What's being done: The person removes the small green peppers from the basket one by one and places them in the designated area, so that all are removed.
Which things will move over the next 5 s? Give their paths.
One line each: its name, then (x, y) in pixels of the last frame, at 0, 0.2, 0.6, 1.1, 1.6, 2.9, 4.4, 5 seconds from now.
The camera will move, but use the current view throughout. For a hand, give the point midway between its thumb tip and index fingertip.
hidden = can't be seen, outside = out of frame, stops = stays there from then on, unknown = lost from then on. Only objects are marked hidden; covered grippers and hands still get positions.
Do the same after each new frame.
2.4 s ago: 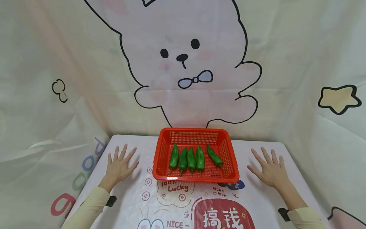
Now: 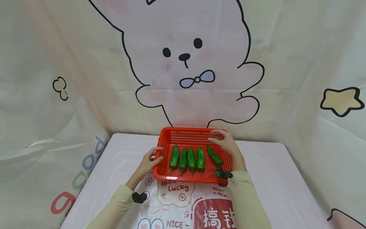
small green pepper: (214, 156) (214, 156) (214, 156) (214, 156) (214, 156) (214, 159) (205, 142) (207, 137)
right hand: (213, 136) (213, 137) (210, 139) (209, 143) (207, 145) (207, 149) (205, 129) (208, 124)

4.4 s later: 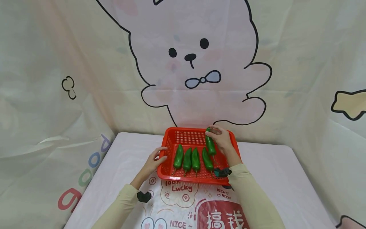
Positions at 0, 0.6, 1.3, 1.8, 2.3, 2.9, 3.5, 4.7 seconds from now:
small green pepper: (210, 143) (212, 138) (217, 140) (221, 141) (230, 146) (243, 148) (254, 150) (249, 159)
right hand: (210, 130) (213, 125) (220, 126) (225, 127) (233, 132) (246, 133) (257, 138) (250, 146)

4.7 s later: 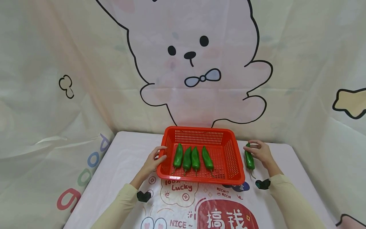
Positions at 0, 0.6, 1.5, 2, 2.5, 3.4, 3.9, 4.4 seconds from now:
right hand: (250, 145) (249, 148) (252, 149) (252, 149) (254, 149) (259, 146) (249, 142) (233, 137)

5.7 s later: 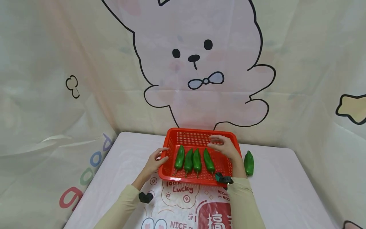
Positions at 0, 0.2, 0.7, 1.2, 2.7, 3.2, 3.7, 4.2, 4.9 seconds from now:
small green pepper: (209, 161) (209, 161) (209, 161) (209, 161) (208, 162) (207, 157) (207, 154) (205, 150) (205, 143)
right hand: (212, 142) (212, 143) (211, 146) (210, 147) (207, 154) (207, 150) (208, 145) (208, 143) (208, 135)

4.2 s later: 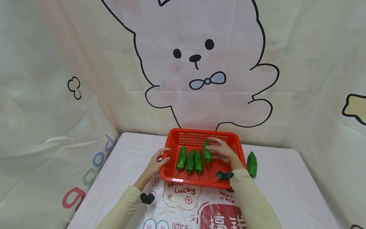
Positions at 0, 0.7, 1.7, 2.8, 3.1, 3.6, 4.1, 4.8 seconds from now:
small green pepper: (207, 151) (206, 144) (214, 145) (237, 155) (246, 156) (258, 157) (263, 158) (264, 161)
right hand: (210, 143) (210, 135) (218, 136) (241, 146) (250, 147) (263, 150) (269, 152) (268, 156)

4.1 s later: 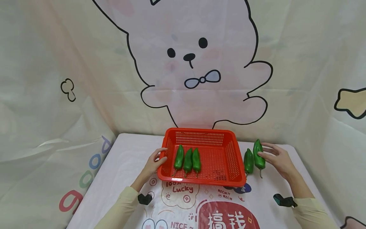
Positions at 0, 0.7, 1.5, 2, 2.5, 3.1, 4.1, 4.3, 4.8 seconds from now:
right hand: (264, 149) (264, 152) (262, 157) (267, 154) (264, 145) (252, 140) (224, 135) (219, 136) (210, 137)

